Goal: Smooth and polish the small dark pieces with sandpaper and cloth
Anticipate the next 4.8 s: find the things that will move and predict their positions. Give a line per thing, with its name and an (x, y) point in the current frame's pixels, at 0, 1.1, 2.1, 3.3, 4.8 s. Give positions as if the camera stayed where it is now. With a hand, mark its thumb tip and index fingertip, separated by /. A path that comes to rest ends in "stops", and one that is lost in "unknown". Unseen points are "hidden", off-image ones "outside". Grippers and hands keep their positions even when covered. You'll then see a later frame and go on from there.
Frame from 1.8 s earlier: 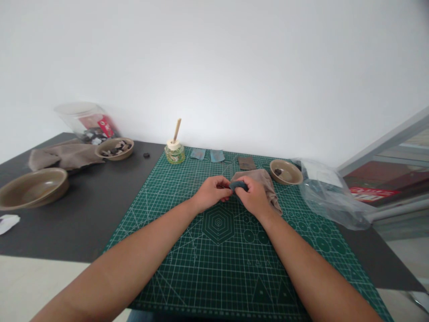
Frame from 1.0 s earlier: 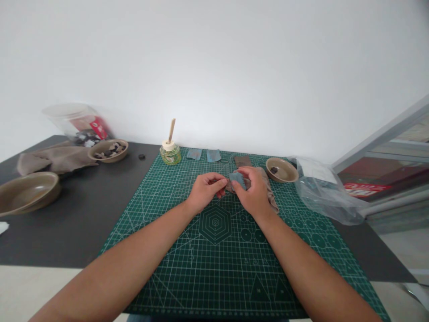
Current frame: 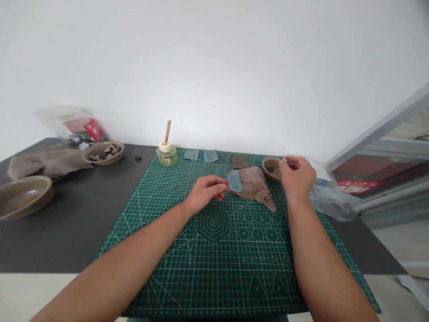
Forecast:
blue-grey sandpaper sheet: (235, 182) (235, 182) (236, 183) (257, 184) (237, 192)
small dark piece: (285, 160) (269, 167) (277, 173) stops
small dark piece: (138, 158) (138, 158) (138, 159) (232, 180) (225, 182)
left hand: (227, 186)/(229, 186) (226, 186)/(227, 186) (133, 157)/(134, 154) (230, 183)/(228, 177) (225, 186)/(226, 180)
right hand: (281, 161)/(282, 159) (268, 166)/(267, 165) (235, 185)/(232, 175) (245, 178)/(241, 169) (230, 185)/(226, 183)

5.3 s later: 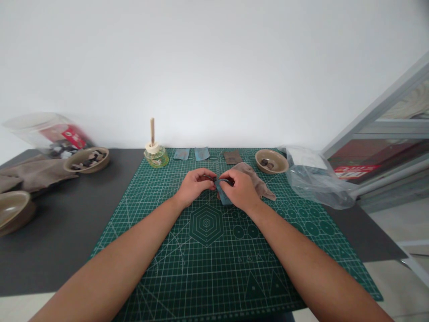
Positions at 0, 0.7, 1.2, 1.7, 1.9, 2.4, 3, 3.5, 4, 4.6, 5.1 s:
blue-grey sandpaper sheet: (223, 192) (223, 194) (223, 195) (222, 195) (221, 196) (221, 198) (221, 199) (221, 201) (223, 205) stops
left hand: (214, 185)/(216, 177) (215, 186)/(216, 178) (215, 186)/(216, 179) (214, 187)/(216, 179) (214, 186)/(216, 179) (213, 188)/(217, 180) (213, 189)/(217, 181) (212, 190)/(219, 185) stops
right hand: (223, 181)/(218, 180) (222, 183)/(218, 182) (221, 183)/(218, 184) (220, 184)/(218, 185) (221, 184)/(218, 185) (220, 185)/(218, 186) (220, 186)/(218, 187) (220, 188)/(218, 190) stops

